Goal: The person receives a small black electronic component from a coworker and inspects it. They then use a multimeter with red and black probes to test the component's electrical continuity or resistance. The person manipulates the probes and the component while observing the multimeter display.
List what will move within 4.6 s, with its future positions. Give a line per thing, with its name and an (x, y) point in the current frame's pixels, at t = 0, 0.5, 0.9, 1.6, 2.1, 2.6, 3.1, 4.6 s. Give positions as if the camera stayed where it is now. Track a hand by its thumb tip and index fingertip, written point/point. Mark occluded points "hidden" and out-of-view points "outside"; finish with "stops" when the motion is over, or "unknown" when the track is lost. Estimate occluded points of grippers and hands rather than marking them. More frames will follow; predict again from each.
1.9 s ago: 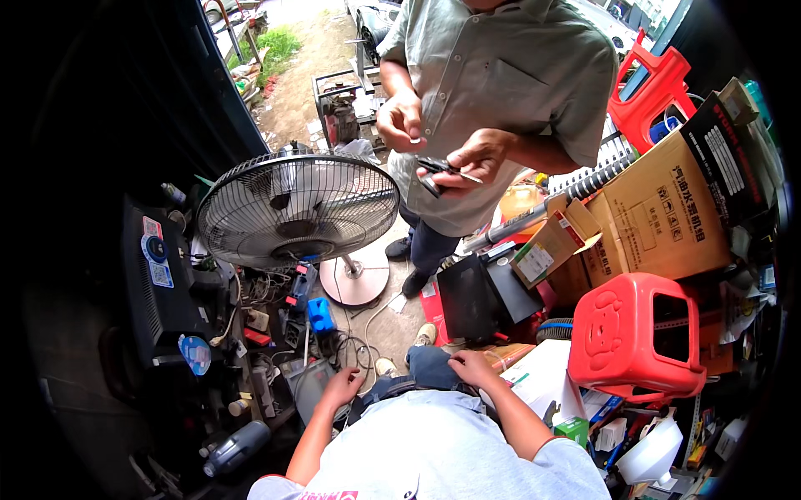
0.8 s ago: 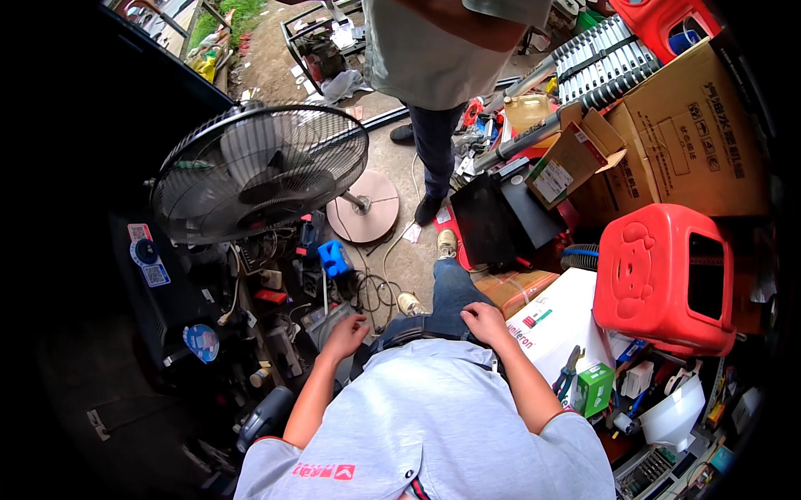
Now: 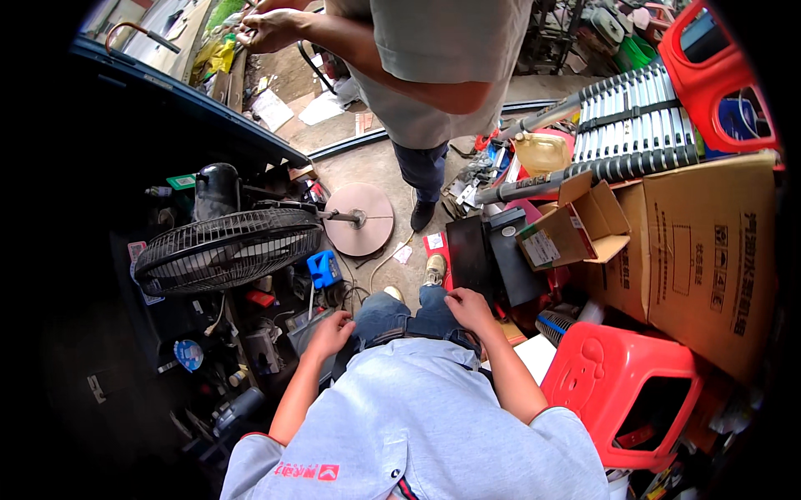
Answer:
black car key fob with metal ring: (280, 16) (280, 16) (280, 16) (280, 16) (280, 16) (280, 16) (281, 18) (264, 239)
left hand: (354, 325)/(348, 316) (365, 314)/(361, 306) (359, 313)/(354, 305) (354, 311)/(351, 303) (351, 311)/(349, 302) (344, 319)/(343, 312) (338, 327)/(335, 322) (299, 272)/(239, 234)
right hand: (447, 298)/(450, 296) (455, 287)/(457, 284) (438, 284)/(442, 279) unknown

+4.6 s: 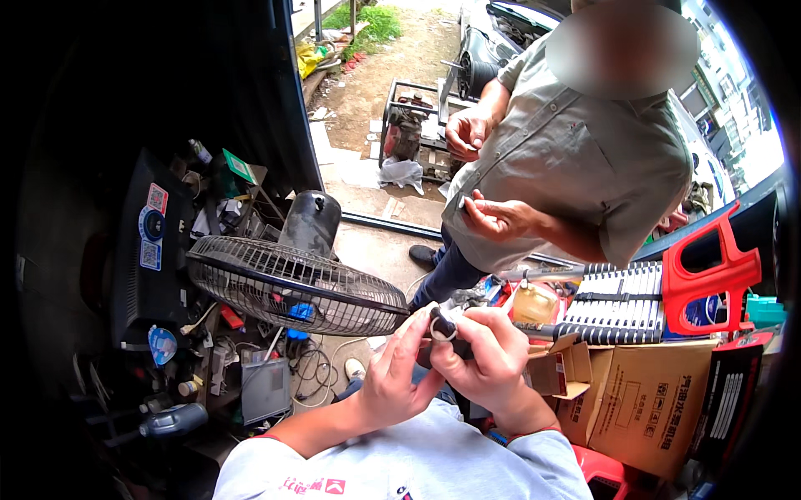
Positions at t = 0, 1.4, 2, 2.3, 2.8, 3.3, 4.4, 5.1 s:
black car key fob with metal ring: (443, 327) (409, 364) (408, 368) (408, 370) (413, 368) (412, 373) (412, 381) (417, 385)
left hand: (442, 359)/(426, 314) (415, 383)/(414, 345) (409, 384)/(414, 348) (410, 383)/(414, 345) (408, 382)/(414, 344) (407, 387)/(414, 350) (408, 395)/(418, 356) (411, 395)/(423, 362)
right hand: (437, 343)/(454, 321) (421, 374)/(429, 350) (419, 377)/(424, 351) (419, 376)/(424, 349) (428, 373)/(428, 354) (427, 377)/(428, 359) (422, 382)/(426, 371) (426, 381)/(433, 375)

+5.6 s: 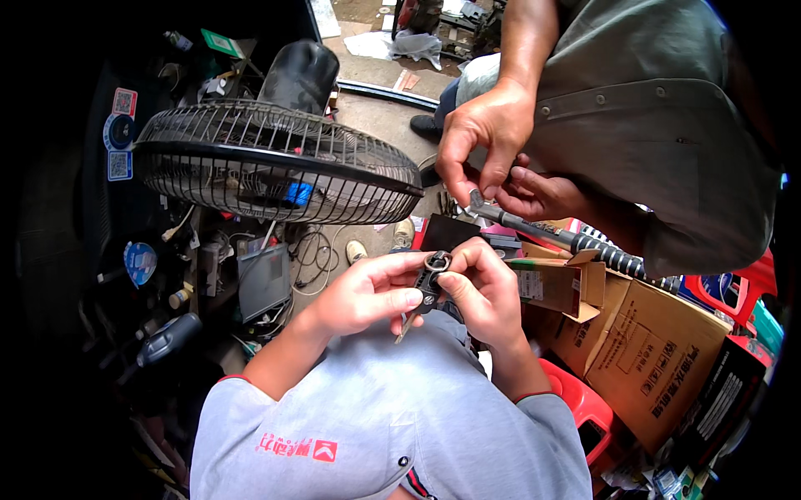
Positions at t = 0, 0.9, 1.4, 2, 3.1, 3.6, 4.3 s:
black car key fob with metal ring: (429, 282) (437, 270) (440, 268) (447, 268) (472, 193) (349, 311) (283, 412)
silver coin cell battery: hidden (442, 264) (447, 260) (473, 247) hidden hidden hidden
left hand: (419, 294)/(438, 257) (422, 286)/(439, 239) (424, 282)/(442, 238) (429, 281)/(444, 236) (500, 187)/(499, 185) (369, 321)/(361, 316) (280, 414)/(278, 410)
right hand: (443, 274)/(452, 274) (449, 263)/(457, 263) (456, 258)/(460, 259) (478, 248)/(490, 245) (561, 181)/(566, 180) (489, 228)/(498, 222) (311, 336)/(310, 329)

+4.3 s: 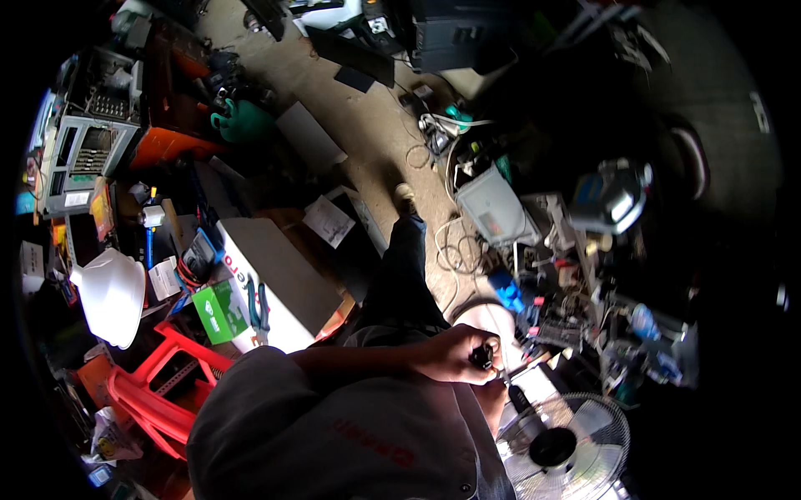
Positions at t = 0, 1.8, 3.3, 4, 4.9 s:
black car key fob with metal ring: (483, 357) (274, 249) (229, 298) (232, 302) (226, 263)
blue and black multimeter: (199, 259) (129, 242) (169, 291) (178, 298) (200, 250)
pair of yellow test probes with red and black leads: hidden (177, 232) (212, 177) (150, 7) (191, 18)
left hand: (492, 377)/(494, 368) (263, 227)/(271, 224) (210, 284)/(214, 284) (211, 298)/(215, 298) (220, 248)/(227, 251)
right hand: (476, 370)/(479, 366) (167, 201)/(162, 206) (220, 172)/(221, 158) outside outside/(181, 3)

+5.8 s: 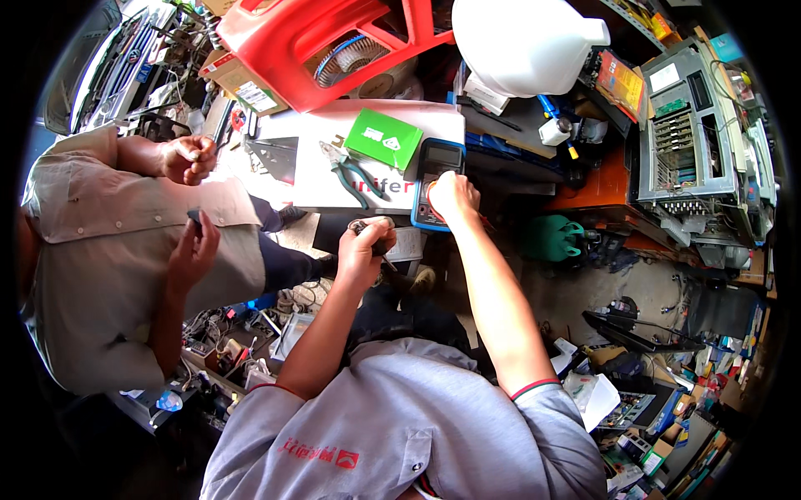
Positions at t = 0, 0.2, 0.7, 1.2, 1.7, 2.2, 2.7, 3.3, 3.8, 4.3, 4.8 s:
black car key fob with metal ring: (370, 237) (370, 242) (377, 268) (393, 272) (392, 279) (391, 292) (392, 300) (395, 304) (394, 306) stops
silver coin cell battery: hidden hidden hidden (424, 277) (428, 285) (429, 290) (431, 298) (433, 301) (433, 305) stops
pair of yellow test probes with red and black leads: hidden hidden (581, 235) (497, 334) (520, 325) (520, 328) (508, 340) (503, 348) stops
left hand: (385, 223)/(385, 223) (384, 230)/(385, 231) (398, 271)/(400, 269) (420, 282)/(419, 271) (423, 290)/(421, 277) (425, 297)/(421, 283) (427, 305)/(422, 290) (430, 309)/(427, 299) (431, 310)/(429, 302) stops
right hand: (444, 183)/(445, 189) (445, 183)/(447, 188) (594, 213)/(588, 202) (522, 297)/(507, 305) (512, 311)/(500, 320) (509, 316)/(503, 295) (498, 325)/(495, 311) (487, 329)/(489, 319) (486, 332)/(488, 322) (484, 332)/(485, 325) (480, 331)/(481, 326)

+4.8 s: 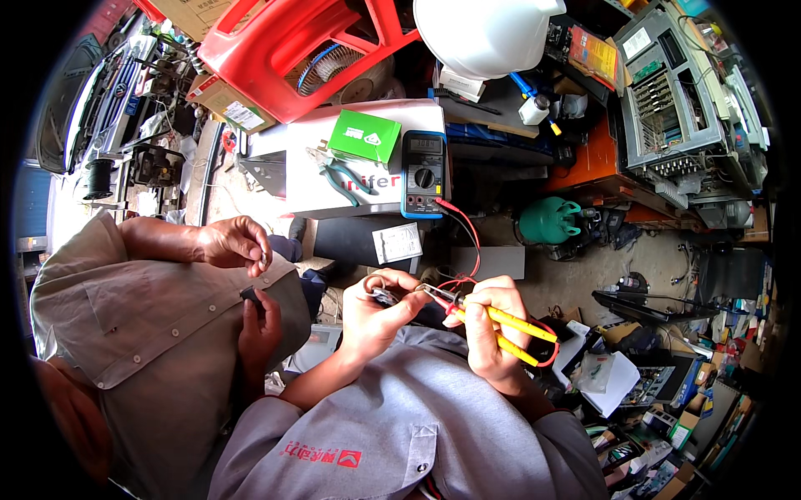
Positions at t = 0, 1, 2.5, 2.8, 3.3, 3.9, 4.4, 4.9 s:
black car key fob with metal ring: (384, 296) (382, 296) (377, 289) (375, 289) (369, 284) (356, 306) (368, 306) (360, 289)
silver coin cell battery: (421, 289) (417, 288) (413, 280) (409, 281) (404, 276) (388, 299) (400, 300) (388, 276)
pair of yellow test probes with red and black leads: (498, 326) (492, 323) (487, 315) (487, 314) (518, 214) (416, 141) (399, 153) (399, 153)
left hand: (421, 295)/(417, 289) (417, 293)/(412, 286) (411, 289)/(407, 281) (411, 286)/(405, 280) (404, 282)/(397, 277) (387, 303)/(381, 299) (399, 305)/(392, 299) (384, 280)/(381, 279)
right hand: (472, 306)/(473, 300) (463, 301)/(464, 295) (461, 294)/(462, 288) (457, 292)/(459, 287) (480, 203)/(476, 205) (411, 152)/(420, 146) (431, 178)/(441, 180) (422, 180)/(432, 175)

